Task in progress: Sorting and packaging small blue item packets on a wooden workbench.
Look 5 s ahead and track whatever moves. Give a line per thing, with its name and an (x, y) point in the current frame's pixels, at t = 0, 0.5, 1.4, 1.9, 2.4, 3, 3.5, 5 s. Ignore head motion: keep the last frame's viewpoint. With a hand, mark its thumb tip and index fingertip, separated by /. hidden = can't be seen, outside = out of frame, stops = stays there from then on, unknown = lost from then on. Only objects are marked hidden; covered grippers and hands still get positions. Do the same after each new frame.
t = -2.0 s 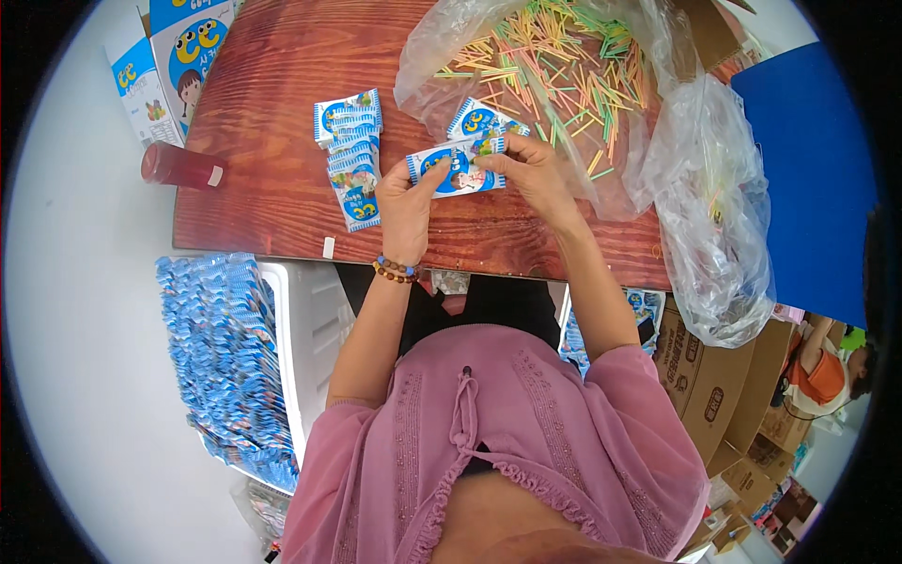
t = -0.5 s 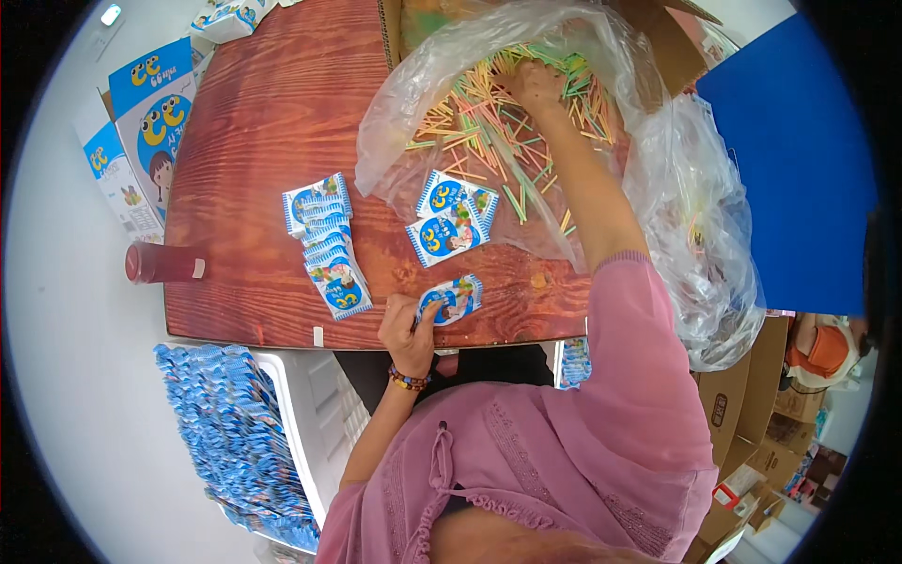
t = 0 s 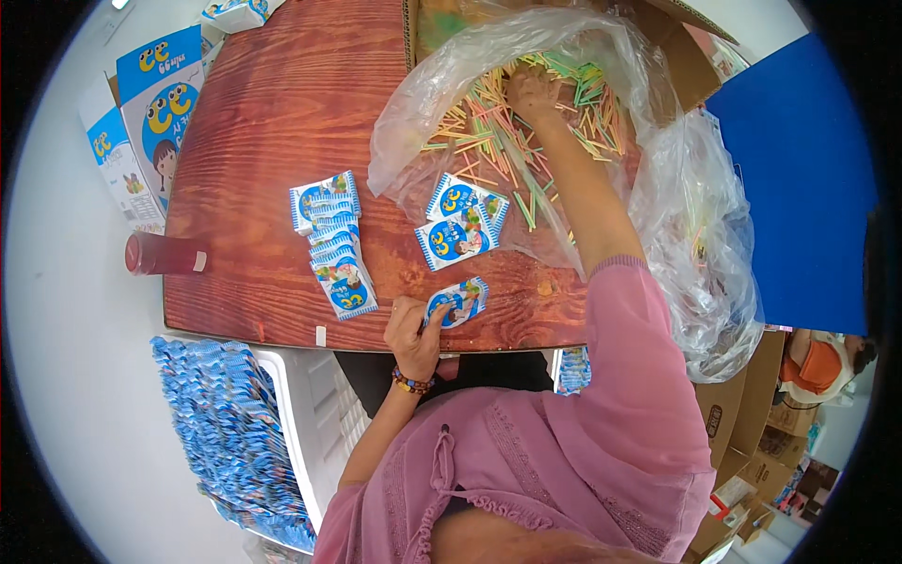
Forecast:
blue and white candy packet: (455, 305) (450, 299) (442, 295) (426, 293) (431, 274) (419, 282) (401, 276) (351, 294)
bunch of colorful candy sticks: hidden (549, 84) (541, 139) (557, 154) (498, 238) (466, 270) hidden hidden
left hand: (440, 305)/(432, 310) (435, 299)/(426, 310) (425, 295)/(421, 300) (404, 288)/(410, 291) (397, 273)/(414, 273) (392, 276)/(413, 269) (379, 279)/(397, 263) (381, 306)/(356, 285)
right hand: (507, 78)/(524, 73) (538, 84)/(536, 86) (532, 140)/(532, 137) (554, 141)/(539, 144) (508, 224)/(498, 215) (463, 261)/(449, 254) (416, 280)/(419, 264) (480, 218)/(482, 196)

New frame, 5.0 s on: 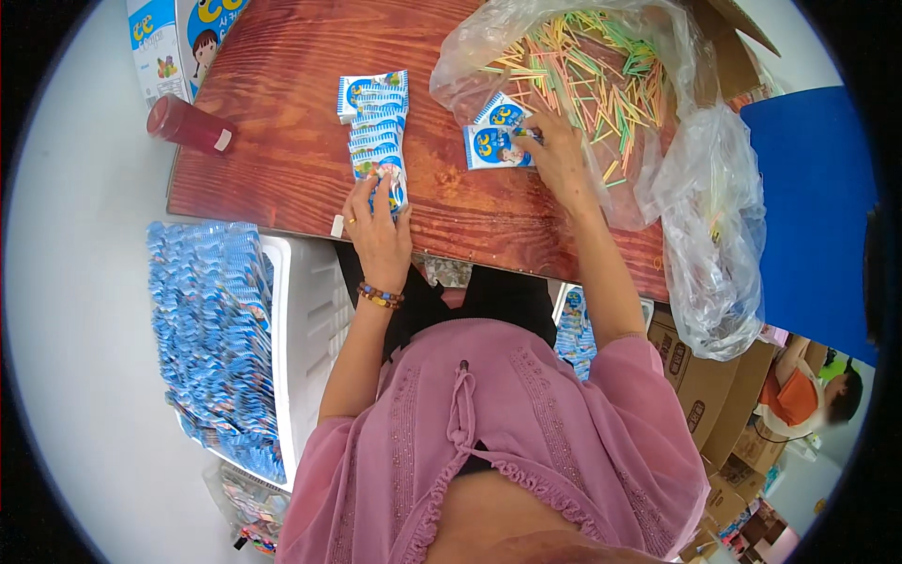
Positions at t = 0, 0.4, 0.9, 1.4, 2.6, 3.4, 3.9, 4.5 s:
blue and white candy packet: (499, 147) (488, 170) (478, 160) (459, 156) (471, 179) (478, 187) (476, 210) (479, 211)
blue and white candy packet: hidden hidden (490, 196) (491, 191) (504, 143) stops
left hand: (407, 207)/(389, 177) (476, 171)/(468, 151) (470, 163)/(471, 162) (445, 148)/(446, 152) (445, 164)/(456, 166) (454, 171)/(468, 183) (455, 202)/(459, 205) (456, 200)/(460, 204)
right hand: (522, 143)/(526, 124) (513, 156)/(509, 146) (509, 163)/(504, 159) (511, 158)/(506, 150) (517, 168)/(511, 166) (516, 193)/(513, 196) (580, 65)/(585, 54) (572, 66)/(583, 53)

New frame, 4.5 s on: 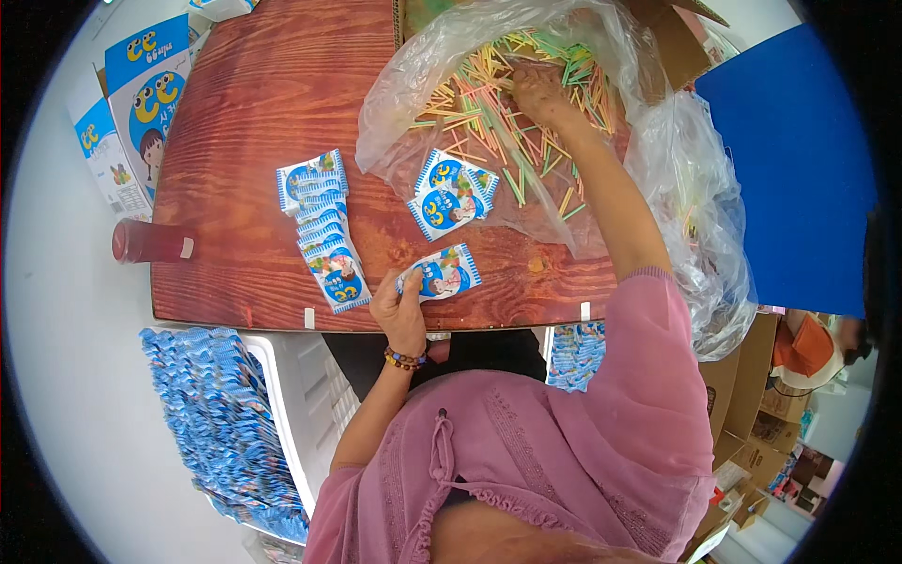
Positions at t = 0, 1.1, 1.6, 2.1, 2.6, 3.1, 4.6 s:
blue and white candy packet: (440, 275) (443, 274) (438, 272) (437, 271) (436, 272) (423, 253) (412, 262)
bunch of colorful candy sticks: hidden hidden (542, 86) (547, 117) (536, 127) (525, 170) hidden
left hand: (414, 272)/(419, 273) (423, 271)/(425, 276) (413, 269)/(417, 263) (410, 267)/(413, 261) (410, 267)/(415, 263) (387, 245)/(409, 247) (390, 247)/(410, 251)
right hand: (511, 90)/(520, 72) (492, 78)/(495, 75) (534, 89)/(528, 91) (536, 117)/(531, 113) (531, 129)/(523, 124) (539, 149)/(504, 142) (549, 173)/(544, 160)

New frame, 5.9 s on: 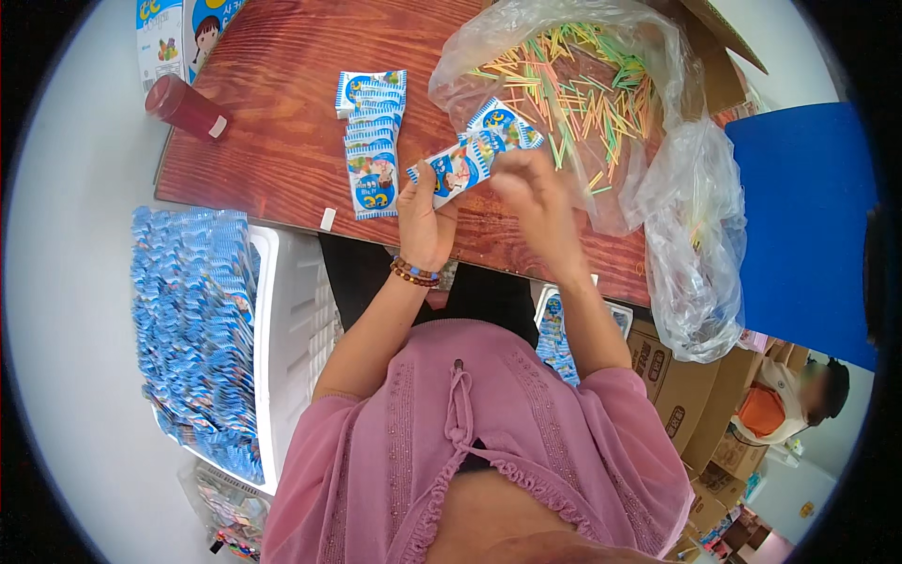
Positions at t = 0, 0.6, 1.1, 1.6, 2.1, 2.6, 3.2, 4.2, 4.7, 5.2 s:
blue and white candy packet: (450, 172) (499, 182) (438, 204) (378, 190) stops
blue and white candy packet: (490, 144) (490, 144) (490, 144) (490, 144) (498, 144) (496, 184) (509, 177) (494, 173) (499, 183) (504, 230)
left hand: (422, 162)/(447, 159) (458, 175)/(447, 148) (433, 206)/(432, 202) (382, 205)/(346, 178) (366, 208)/(333, 184) (478, 172)/(470, 149) (491, 168)/(492, 163) (461, 159)/(472, 165) (465, 170)/(475, 176) (483, 224)/(476, 226)
right hand: (499, 179)/(497, 161) (522, 177)/(515, 164) (448, 195)/(440, 196) (391, 180)/(407, 180) (505, 140)/(509, 123) (509, 166)/(511, 168) (523, 173)/(518, 171) (549, 182)/(544, 168) (530, 195)/(526, 193) (616, 95)/(624, 100)

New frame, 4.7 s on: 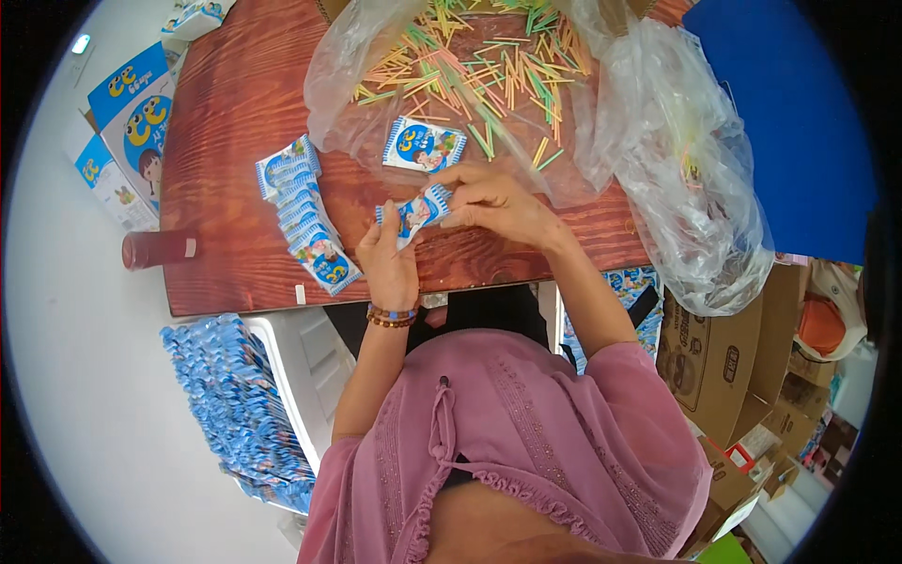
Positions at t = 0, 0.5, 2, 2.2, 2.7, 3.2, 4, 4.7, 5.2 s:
blue and white candy packet: (414, 214) (452, 249) (452, 245) (442, 248) stops
bunch of colorful candy sticks: hidden hidden hidden hidden (561, 45) (566, 33) (529, 91) (553, 59) (560, 59)
left hand: (389, 209)/(403, 208) (435, 248)/(428, 252) (435, 247)/(428, 251) (432, 248)/(426, 251) (435, 245)/(427, 251) (431, 242)/(424, 251) stops
right hand: (455, 210)/(452, 208) (540, 41)/(553, 41) (547, 48)/(566, 33) (543, 57)/(554, 49) (555, 59)/(556, 54) (554, 41)/(550, 43) (518, 90)/(513, 87) (554, 68)/(552, 63) (552, 65)/(555, 65)

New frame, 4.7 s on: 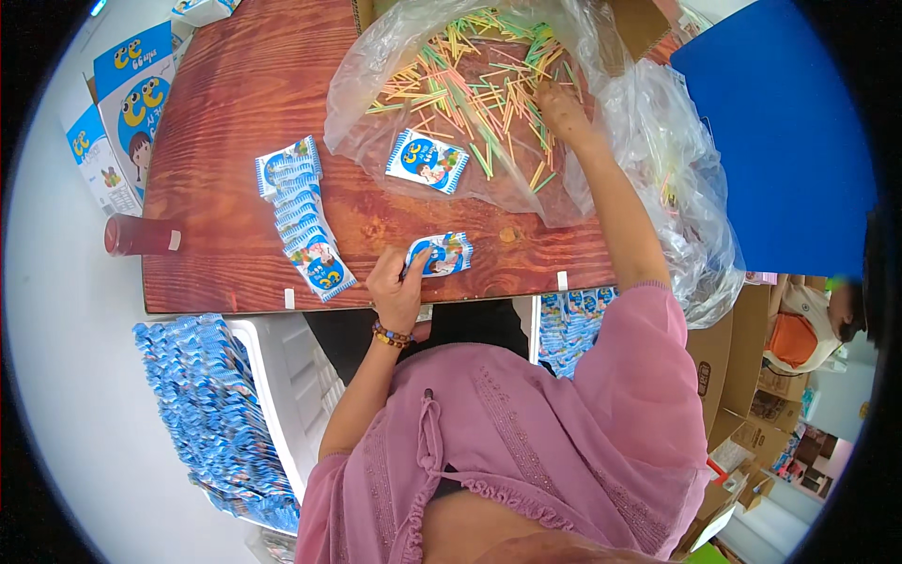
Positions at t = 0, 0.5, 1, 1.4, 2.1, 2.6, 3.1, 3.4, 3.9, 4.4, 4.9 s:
blue and white candy packet: (438, 255) (438, 254) (433, 251) (418, 250) (411, 223) (395, 219) (417, 203) (422, 212) (376, 248) (334, 268) (325, 262)
bunch of colorful candy sticks: (547, 89) (553, 90) (543, 104) (510, 133) (460, 208) hidden hidden hidden hidden hidden hidden
left hand: (423, 252)/(414, 261) (422, 251)/(412, 262) (415, 250)/(405, 262) (394, 241)/(402, 249) (384, 224)/(401, 223) (370, 225)/(388, 215) (368, 228)/(370, 202) (399, 229)/(384, 201) (372, 261)/(371, 254) (350, 285)/(313, 269) (342, 280)/(306, 264)
right hand: (547, 98)/(545, 93) (545, 95)/(547, 95) (535, 100)/(528, 97) (503, 137)/(500, 135) (474, 195)/(463, 190) (435, 211)/(428, 172) (435, 199)/(424, 185) (439, 203)/(427, 198) (380, 245)/(372, 240) (351, 241)/(358, 233) (447, 158)/(462, 140)

